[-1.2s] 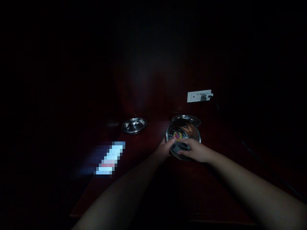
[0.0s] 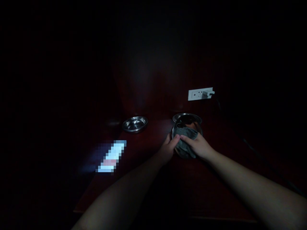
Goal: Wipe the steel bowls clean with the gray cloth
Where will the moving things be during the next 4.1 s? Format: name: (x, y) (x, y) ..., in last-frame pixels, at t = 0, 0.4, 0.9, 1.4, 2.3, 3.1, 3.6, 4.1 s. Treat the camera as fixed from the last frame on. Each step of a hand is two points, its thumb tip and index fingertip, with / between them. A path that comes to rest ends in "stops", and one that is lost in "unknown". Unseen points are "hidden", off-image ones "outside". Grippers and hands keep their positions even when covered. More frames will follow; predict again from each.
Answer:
steel bowl with sticker: (187, 138) (184, 137) (185, 137) (182, 135) (179, 134) stops
gray cloth: (186, 141) (190, 132) (198, 128) (178, 142) (177, 144) stops
left hand: (179, 135)/(179, 131) (173, 132)/(176, 130) (172, 132)/(182, 134) (169, 130)/(178, 132) stops
right hand: (181, 135)/(179, 133) (189, 127)/(189, 125) (199, 124)/(196, 119) (176, 151)/(167, 143) (180, 153)/(168, 144) (185, 151)/(172, 145) (184, 151)/(173, 148) (180, 150)/(177, 150)

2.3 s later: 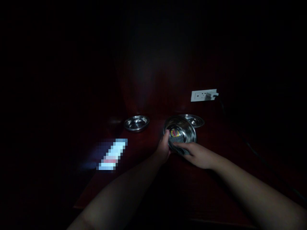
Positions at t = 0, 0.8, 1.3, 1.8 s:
right hand: (180, 155)/(169, 144) (186, 152)/(173, 146) (184, 153)/(174, 148) (181, 151)/(177, 151)

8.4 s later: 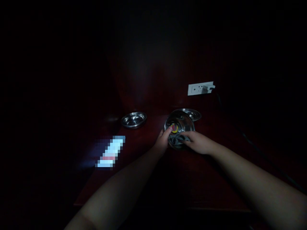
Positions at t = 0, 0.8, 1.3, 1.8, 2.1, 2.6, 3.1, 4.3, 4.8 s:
right hand: (182, 142)/(177, 143) (182, 142)/(176, 142) (182, 142)/(176, 142) (185, 140)/(179, 139) (185, 140)/(179, 137) (185, 141)/(179, 140) (183, 142)/(178, 141) stops

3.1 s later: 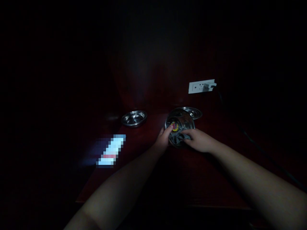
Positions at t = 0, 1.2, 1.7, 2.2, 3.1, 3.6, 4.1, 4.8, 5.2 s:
steel bowl with sticker: (180, 128) (180, 127) (180, 128) (180, 127) (183, 128) (186, 129) (187, 129) (183, 129) (180, 126)
gray cloth: (179, 137) (179, 138) (179, 137) (179, 137) (180, 125) (181, 125) (182, 125) (180, 127) (177, 132)
left hand: (172, 125)/(174, 124) (172, 125)/(174, 125) (172, 125)/(175, 124) (172, 125)/(173, 124) (177, 130)/(178, 122) (185, 142)/(182, 126) (184, 140)/(183, 125) (178, 139)/(176, 125) (170, 124)/(177, 124)
right hand: (184, 140)/(179, 139) (183, 141)/(178, 141) (183, 140)/(177, 140) (183, 140)/(176, 139) (186, 138)/(174, 126) (189, 136)/(175, 125) (186, 135)/(176, 125) (190, 138)/(175, 130) (186, 139)/(174, 134)

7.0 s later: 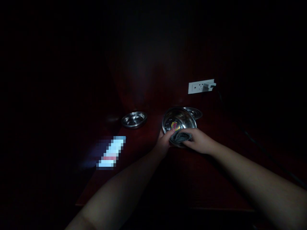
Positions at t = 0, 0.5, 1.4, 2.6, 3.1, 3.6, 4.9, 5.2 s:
left hand: (174, 129)/(171, 123) (174, 128)/(171, 123) (173, 127)/(178, 125) (167, 124)/(170, 123) (165, 123)/(172, 123) (166, 123)/(172, 123) (171, 125)/(181, 127) (166, 123)/(179, 124)
right hand: (183, 141)/(175, 138) (180, 144)/(176, 141) (180, 138)/(177, 138) (182, 141)/(174, 139) (183, 143)/(176, 139) (184, 142)/(179, 141) (181, 142)/(170, 132) (179, 144)/(170, 140)

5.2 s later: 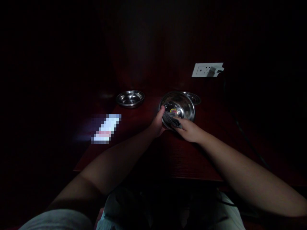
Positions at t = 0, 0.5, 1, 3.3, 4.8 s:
left hand: (163, 105)/(176, 108) (162, 106)/(175, 107) (163, 106)/(176, 108) (162, 107)/(170, 107) (163, 108)/(169, 107)

